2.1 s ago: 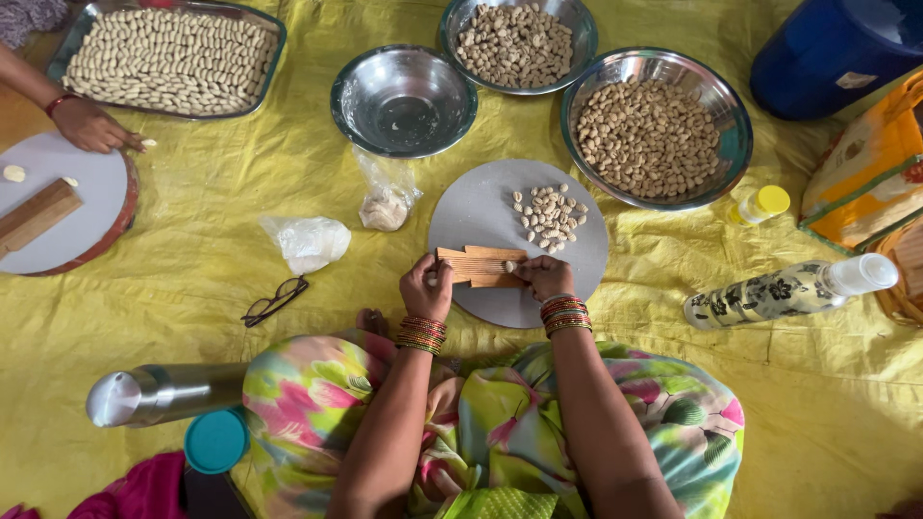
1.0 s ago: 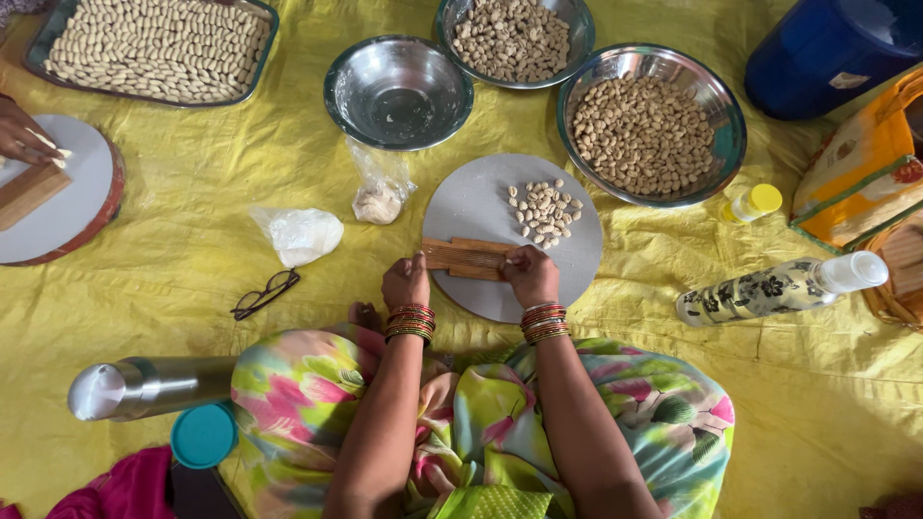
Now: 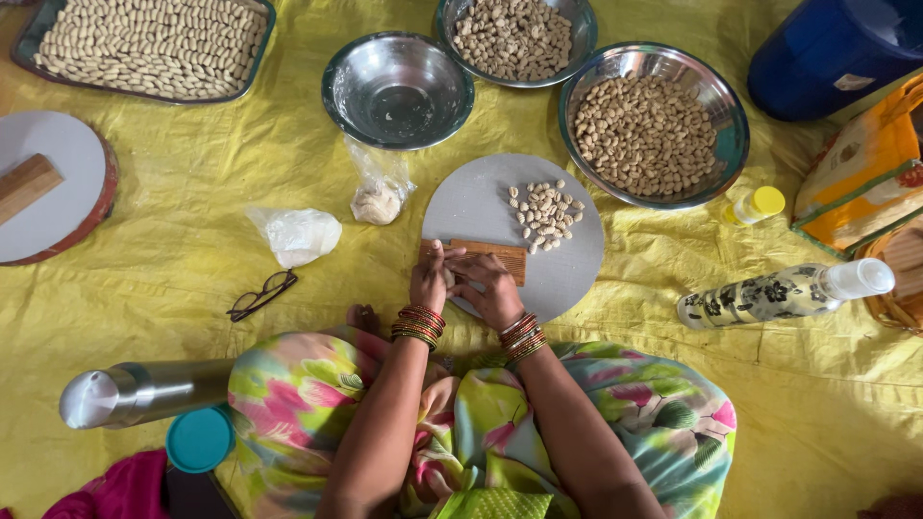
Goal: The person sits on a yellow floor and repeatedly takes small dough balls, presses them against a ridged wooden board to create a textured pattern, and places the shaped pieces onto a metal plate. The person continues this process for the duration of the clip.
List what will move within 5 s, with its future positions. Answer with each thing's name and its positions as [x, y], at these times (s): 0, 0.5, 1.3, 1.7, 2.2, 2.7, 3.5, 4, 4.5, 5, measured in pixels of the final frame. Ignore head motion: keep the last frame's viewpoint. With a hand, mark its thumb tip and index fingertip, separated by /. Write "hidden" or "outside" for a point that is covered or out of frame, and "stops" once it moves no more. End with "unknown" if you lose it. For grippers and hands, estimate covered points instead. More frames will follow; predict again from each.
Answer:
palm-sized dough lump: [447, 280] [469, 289] [465, 284] hidden hidden hidden [453, 281] [454, 277] [451, 283] [443, 279]
small dough piece: hidden hidden [495, 249] [486, 255] [472, 254] [470, 255] [498, 240] [498, 240] [502, 241] [507, 241]
left hand: [434, 242]/[462, 255] [466, 254]/[479, 281] [463, 250]/[476, 264] [461, 243]/[448, 279] [464, 249]/[469, 268] [469, 252]/[473, 266] [457, 253]/[458, 258] [451, 256]/[440, 240] [445, 238]/[439, 244] [427, 254]/[411, 252]
right hand: [452, 293]/[452, 263] [486, 272]/[479, 266] [500, 250]/[498, 241] [496, 253]/[493, 247] [483, 257]/[481, 249] [482, 261]/[476, 251] [508, 245]/[509, 236] [502, 243]/[501, 235] [502, 242]/[505, 236] [512, 242]/[507, 238]

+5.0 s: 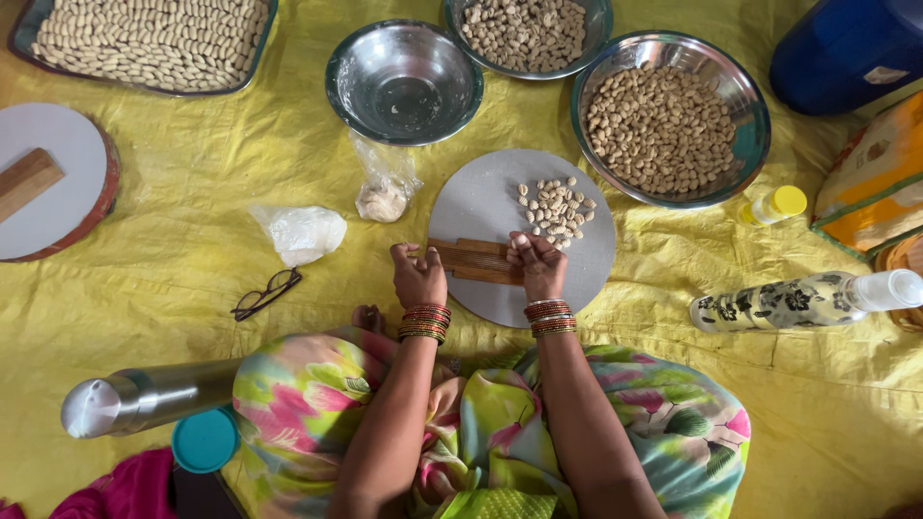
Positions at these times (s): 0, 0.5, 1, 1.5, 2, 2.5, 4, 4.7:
palm-sized dough lump: [448, 278] [440, 274] [430, 270] [430, 270] [427, 271] [425, 271] hidden [474, 279]
small dough piece: [515, 238] [516, 247] [490, 252] [490, 262] [496, 264] [503, 266] [541, 232] hidden
left hand: [432, 252]/[415, 250] [435, 251]/[427, 265] [450, 245]/[434, 270] [451, 244]/[434, 268] [448, 247]/[430, 271] [445, 248]/[429, 271] [424, 250]/[412, 241] [475, 251]/[476, 271]
right hand: [520, 239]/[515, 235] [518, 246]/[514, 240] [507, 255]/[500, 254] [503, 263]/[500, 255] [505, 264]/[503, 261] [513, 266]/[510, 262] [559, 243]/[550, 224] [484, 273]/[476, 264]

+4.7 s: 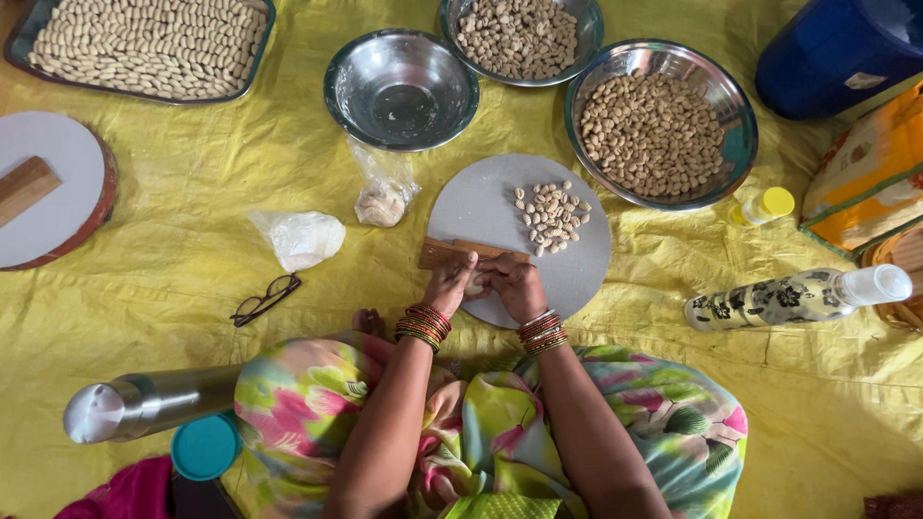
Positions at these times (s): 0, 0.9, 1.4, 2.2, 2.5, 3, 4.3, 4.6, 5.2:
palm-sized dough lump: [475, 283] [477, 281] [482, 279] [460, 266] [471, 263] [460, 269] [415, 268] [419, 267] [432, 266]
small dough piece: hidden hidden [512, 247] [522, 244] [524, 243] [518, 242] [515, 245] [513, 247] [493, 264]
left hand: [475, 255]/[476, 275] [480, 256]/[487, 267] [487, 262]/[492, 274] [483, 261]/[476, 246] [486, 266]/[483, 257] [469, 249]/[464, 270] [429, 252]/[407, 248] [437, 243]/[431, 258] [455, 238]/[444, 260]
right hand: [485, 277]/[477, 267] [486, 262]/[489, 259] [518, 246]/[512, 241] [523, 241]/[528, 235] [525, 239]/[523, 238] [519, 238]/[522, 239] [518, 245]/[516, 239] [513, 247]/[512, 241] [498, 265]/[497, 259]

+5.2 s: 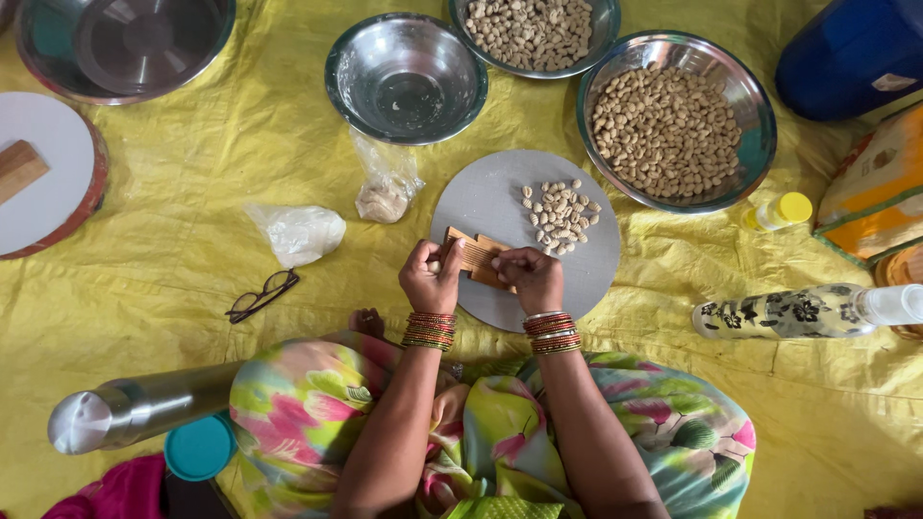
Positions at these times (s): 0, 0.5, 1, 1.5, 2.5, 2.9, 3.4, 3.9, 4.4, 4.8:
palm-sized dough lump: [434, 267] [431, 265] [430, 266] [428, 268] [458, 274] [469, 276] [463, 272] [461, 272] [460, 273] [453, 268]
small dough piece: [496, 262] [499, 263] [504, 262] [510, 264] [516, 260] [495, 264] [496, 261] [497, 261] [495, 262] [511, 254]
left hand: [458, 238]/[446, 260] [455, 239]/[442, 262] [455, 241]/[443, 263] [452, 242]/[439, 265] [424, 250]/[404, 246] [500, 275]/[499, 256] [495, 268]/[492, 261] [495, 271]/[492, 263] [494, 272]/[493, 260] [479, 254]/[481, 253]
right hand: [502, 264]/[501, 257] [503, 263]/[506, 259] [515, 265]/[514, 260] [521, 266]/[521, 264] [525, 262]/[525, 262] [507, 265]/[508, 262] [508, 264]/[503, 257] [503, 265]/[501, 259] [501, 261]/[495, 263] [515, 254]/[508, 256]

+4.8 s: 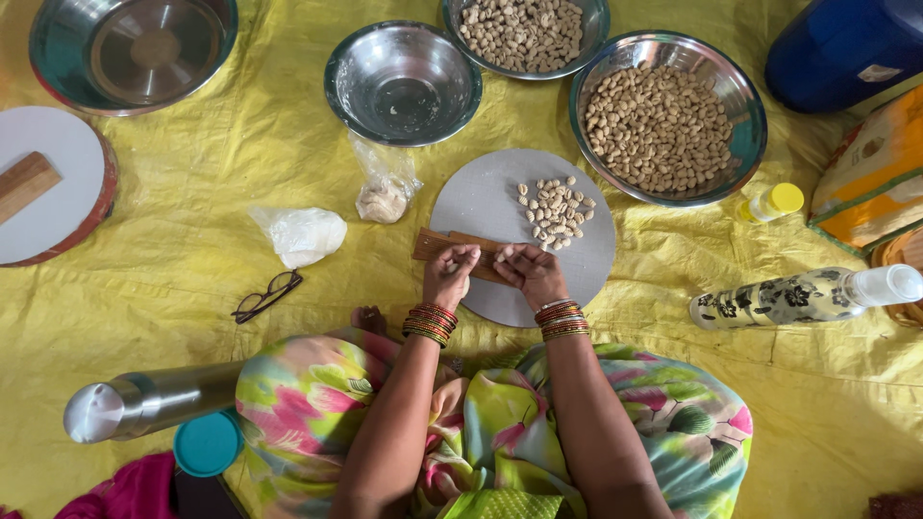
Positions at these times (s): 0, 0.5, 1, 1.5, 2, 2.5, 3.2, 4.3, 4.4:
palm-sized dough lump: [451, 265] [451, 264] [448, 256] [479, 281] [481, 280] [476, 273] stops
small dough piece: [508, 251] [559, 235] hidden hidden hidden hidden hidden hidden hidden
left hand: [476, 251]/[478, 251] [473, 247]/[477, 258] [458, 244]/[463, 236] [483, 261]/[493, 264] [487, 257]/[491, 269] [480, 262]/[484, 252] [498, 270]/[488, 263] stops
right hand: [511, 251]/[505, 253] [562, 236]/[558, 234] [477, 268]/[468, 256] [486, 277]/[485, 262] [532, 241]/[516, 237] [524, 247]/[515, 229] [537, 239]/[534, 230] [530, 241]/[529, 235] [529, 240]/[525, 235]

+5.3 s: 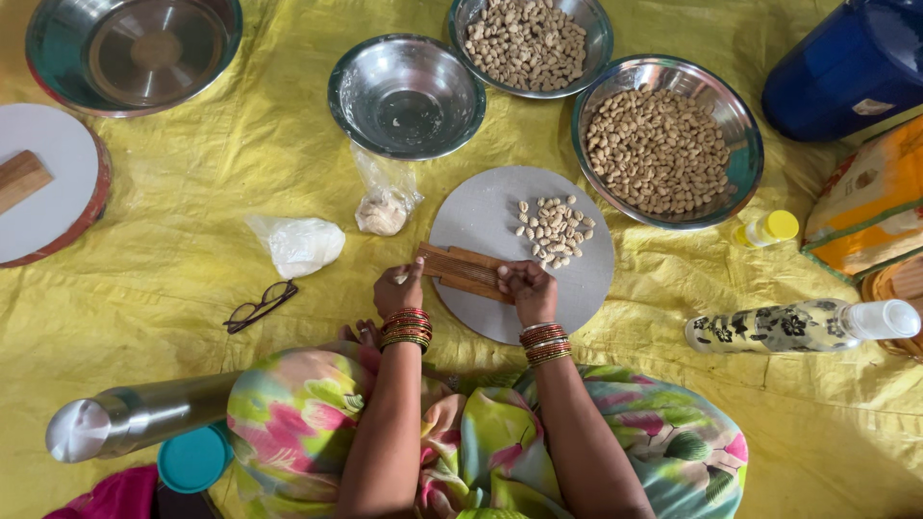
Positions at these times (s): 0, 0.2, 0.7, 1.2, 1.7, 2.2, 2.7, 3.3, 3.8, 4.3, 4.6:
palm-sized dough lump: [401, 277] [410, 269] [435, 276] [438, 278] [438, 280] [435, 282] [432, 285] [415, 283] [411, 280] [422, 278] [429, 276]
small dough piece: [503, 270] [508, 270] [492, 272] [490, 270] [495, 273] [498, 273] [500, 275] [494, 275] [497, 276] [542, 255] hidden
left hand: [421, 260]/[409, 271] [433, 249]/[426, 267] [459, 255]/[454, 264] [459, 253]/[453, 266] [459, 255]/[453, 265] [456, 256]/[452, 264] [454, 261]/[448, 268] [436, 255]/[427, 280] [427, 250]/[423, 281] [422, 271]/[402, 269] [447, 263]/[437, 249]
right hand: [504, 271]/[505, 269] [510, 270]/[508, 267] [497, 273]/[495, 269] [497, 270]/[498, 267] [505, 273]/[502, 269] [507, 275]/[507, 271] [507, 276]/[511, 278] [511, 283]/[508, 278] [491, 277]/[499, 277] [555, 257]/[552, 248] [522, 255]/[497, 255]

